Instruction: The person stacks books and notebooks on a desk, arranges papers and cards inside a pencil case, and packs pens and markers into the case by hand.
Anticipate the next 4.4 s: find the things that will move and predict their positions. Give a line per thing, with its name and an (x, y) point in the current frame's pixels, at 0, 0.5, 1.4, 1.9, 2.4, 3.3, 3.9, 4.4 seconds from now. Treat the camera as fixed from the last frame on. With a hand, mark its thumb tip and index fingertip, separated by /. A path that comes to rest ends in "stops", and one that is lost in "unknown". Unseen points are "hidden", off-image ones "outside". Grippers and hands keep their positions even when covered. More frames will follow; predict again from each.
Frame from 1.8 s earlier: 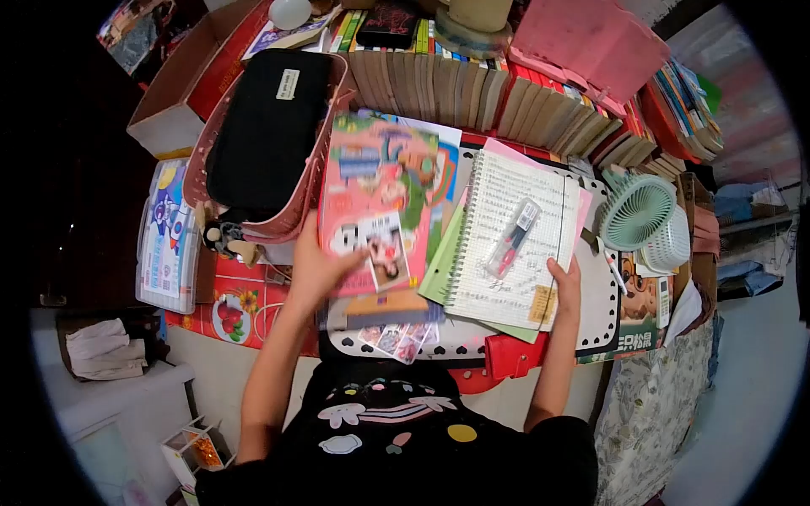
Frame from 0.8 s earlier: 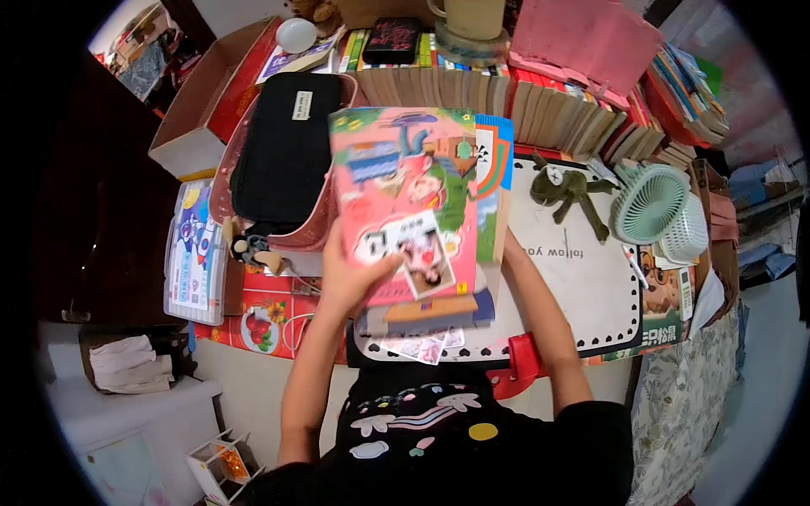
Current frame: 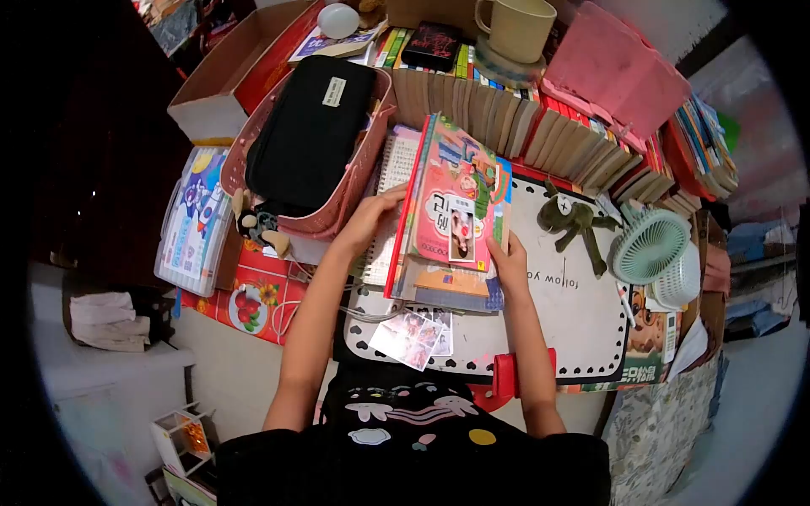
stack of books with pink storybook cover: (449, 209) (458, 205) (427, 208) (424, 205) (428, 205) (501, 181) (502, 194) (505, 214)
spiral notebook bundle: (390, 190) (390, 190) (390, 190) (372, 205) (374, 196) (453, 165) (501, 156) (509, 181)
pile of notebooks with palm tree cover: hidden hidden hidden hidden hidden (447, 130) (486, 110) (501, 155)
single photo card: (461, 230) (484, 214) (461, 223) (457, 226) (457, 226) (515, 238) hidden hidden
left hand: (402, 202)/(414, 193) (417, 206)/(411, 192) (189, 243)/(181, 228) (371, 273)/(350, 239) (384, 244)/(361, 222) (439, 258)/(413, 197) (436, 231)/(433, 188) (405, 188)/(429, 176)
right hand: (487, 238)/(492, 227) (497, 234)/(502, 226) (467, 227)/(484, 217) (479, 219)/(479, 221) (482, 221)/(478, 223) (523, 243)/(523, 221) (517, 237)/(530, 213) (524, 249)/(530, 216)

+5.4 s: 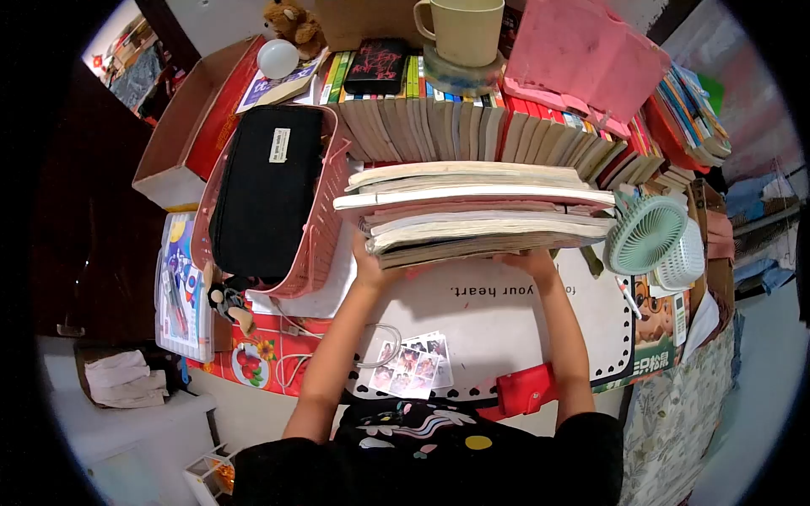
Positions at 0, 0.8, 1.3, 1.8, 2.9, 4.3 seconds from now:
stack of books with pink storybook cover: (475, 238) (454, 141) (443, 138) (452, 144) (445, 158) (445, 158)
spiral notebook bundle: (471, 200) (447, 66) (447, 56) (450, 56) (444, 63) (444, 63)
single photo card: hidden (469, 173) (464, 172) (465, 180) (470, 210) (463, 225)
white charging cable: (323, 352) (323, 352) (323, 352) (323, 352) (323, 352) (347, 329)
left hand: (414, 253)/(386, 214) (410, 152)/(367, 112) (401, 157)/(362, 125) (403, 163)/(359, 139) (422, 198)/(362, 160) (338, 360)/(319, 325)
right hand: (492, 264)/(498, 218) (477, 172)/(497, 141) (475, 172)/(502, 149) (473, 184)/(501, 171) (465, 216)/(502, 188) (395, 394)/(399, 338)

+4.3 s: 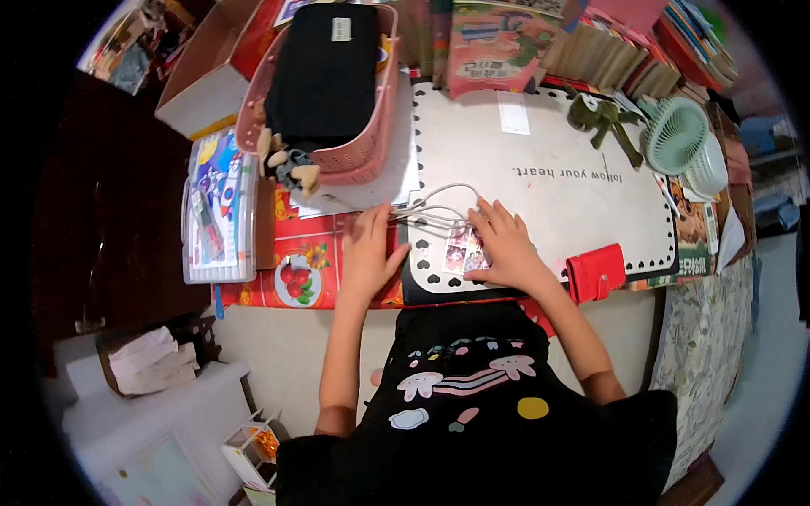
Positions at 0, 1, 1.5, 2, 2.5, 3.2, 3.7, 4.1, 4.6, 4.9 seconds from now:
pile of notebooks with palm tree cover: hidden hidden hidden hidden hidden hidden hidden outside outside (540, 23)
photo collage cards: (468, 250) (442, 235) (461, 232) stops
white charging cable: (411, 215) (378, 228) (407, 222) (387, 229) stops
red wallet: (596, 272) (596, 272) (610, 272) (568, 238) (511, 229) stops
green frog plush: (604, 121) (604, 121) (604, 121) (604, 121) (612, 118) (488, 128) stops
left hand: (406, 247)/(386, 204) (345, 264)/(345, 250) (379, 251)/(370, 213) (493, 298)/(500, 274) outside/(711, 496) (261, 207)/(243, 206) (336, 160)/(279, 146) (442, 148)/(437, 107) (486, 10)/outside (505, 17)/outside
right hand: (471, 279)/(473, 212) (452, 234)/(465, 213) (574, 246)/(618, 242) (553, 228)/(588, 212) (551, 130)/(579, 102) (404, 146)/(418, 85) (282, 135)/(295, 62) (390, 142)/(363, 113) (389, 138)/(355, 115) (391, 144)/(356, 116)

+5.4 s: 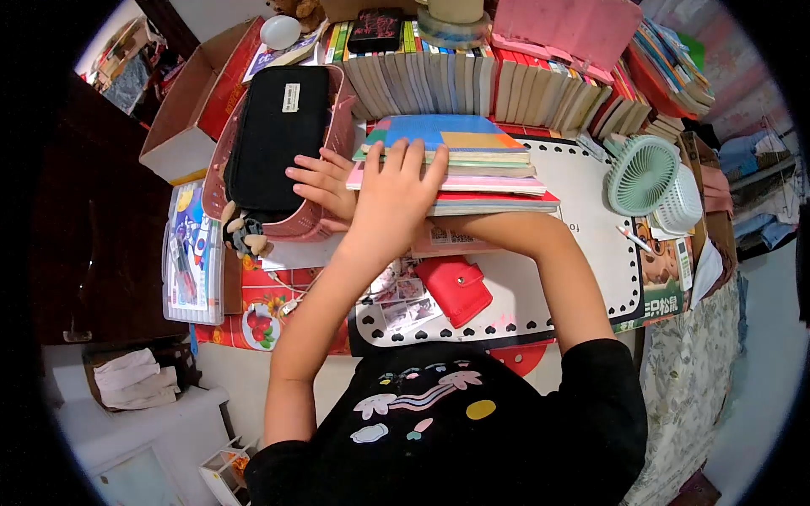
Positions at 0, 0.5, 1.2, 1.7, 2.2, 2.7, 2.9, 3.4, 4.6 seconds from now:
stack of books with pink storybook cover: (475, 202) (473, 138) (454, 96) (452, 92) (533, 85) (273, 280) (150, 290) (172, 269) (171, 265)
spiral notebook bundle: (468, 183) (488, 99) (481, 34) (445, 36) (518, 38) (178, 102) (78, 166) (148, 285) (180, 238)
pile of notebooks with palm tree cover: (445, 142) (490, 86) hidden hidden (500, 7) hidden hidden hidden hidden
black pencil case: (278, 137) (278, 137) (278, 137) (278, 137) (278, 137) (278, 137) (278, 137) (278, 137) (250, 114)
left hand: (423, 206)/(441, 147) (423, 114)/(442, 75) (417, 57)/(436, 17) (430, 108)/(349, 72) (463, 135)/(352, 89) (165, 402)/(128, 308) (112, 334)/(84, 303) (137, 259)/(151, 249) (235, 286)/(213, 263)
right hand: (321, 223)/(290, 194) (389, 261)/(349, 217) (477, 84)/(539, 63) (492, 83)/(505, 69) (515, 76)/(539, 57) (235, 134)/(278, 64) (120, 249)/(134, 192) (145, 250)/(151, 215) (259, 189)/(247, 150)

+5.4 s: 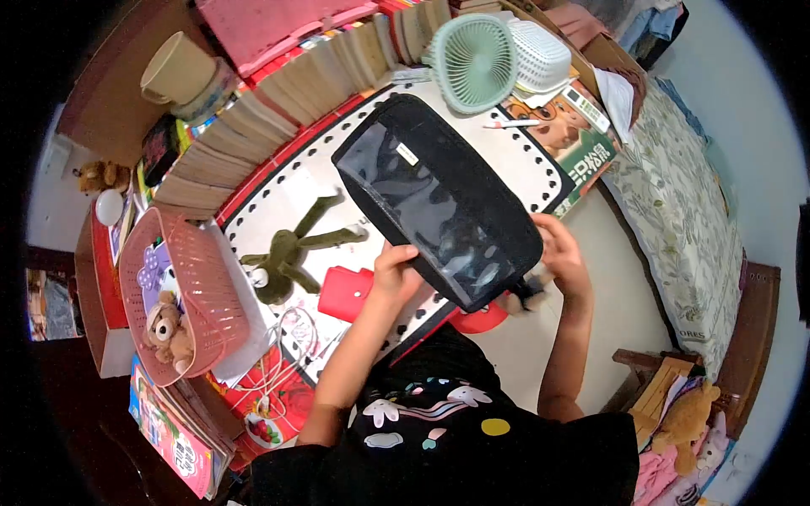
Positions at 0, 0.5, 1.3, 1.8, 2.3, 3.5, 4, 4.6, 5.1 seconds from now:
black pencil case: (437, 202) (417, 189) (412, 202) (419, 194) (420, 192) (417, 198) (412, 190) (411, 183) (422, 192)
small round blue tin: hidden hidden (438, 223) (439, 208) (439, 197) (379, 133) stops
left hand: (411, 251)/(424, 209) (433, 222)/(390, 190) (398, 269)/(371, 254) (418, 250)/(397, 235) (413, 255)/(399, 224) (393, 246)/(396, 221) (398, 228)/(398, 202) (412, 243)/(391, 215) (340, 160)/(343, 174)
right hand: (545, 255)/(524, 222) (481, 227)/(465, 208) (480, 176)/(470, 154) (448, 225)/(460, 205) (446, 211)/(454, 197) (379, 120)/(393, 125) (453, 189)/(434, 183) (447, 140)/(446, 122) (500, 193)/(499, 189)

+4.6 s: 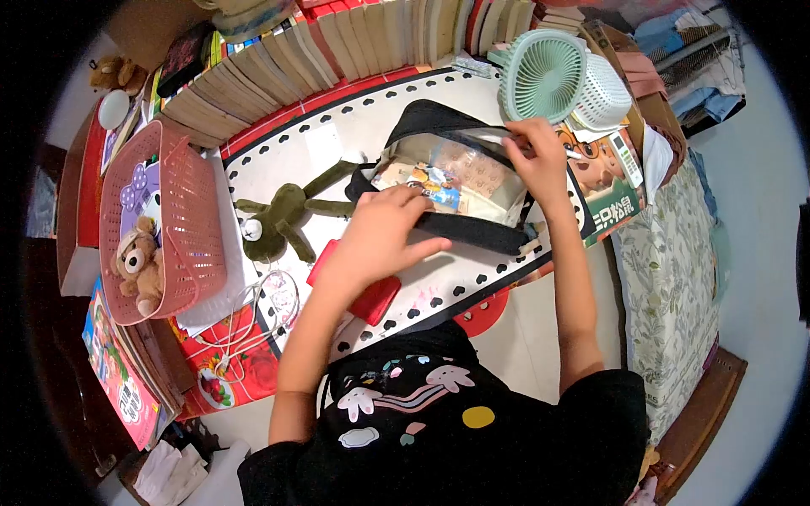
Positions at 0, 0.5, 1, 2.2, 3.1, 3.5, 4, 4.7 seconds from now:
black pencil case: (445, 177) (455, 189) (446, 211) (487, 219) (487, 226) (491, 231) (458, 173) (461, 166)
left hand: (440, 245)/(425, 208) (381, 129)/(379, 145) (382, 157)/(381, 162) (512, 196)/(497, 187) (572, 224)/(561, 211) (566, 215)/(560, 200) (531, 213)/(557, 212) (527, 201)/(546, 197)
right hand: (505, 148)/(509, 130) (536, 219)/(535, 214) (523, 230)/(517, 228) (570, 204)/(564, 206) (580, 236)/(577, 236) (589, 231)/(589, 232) (546, 204)/(545, 202) (558, 204)/(555, 204)

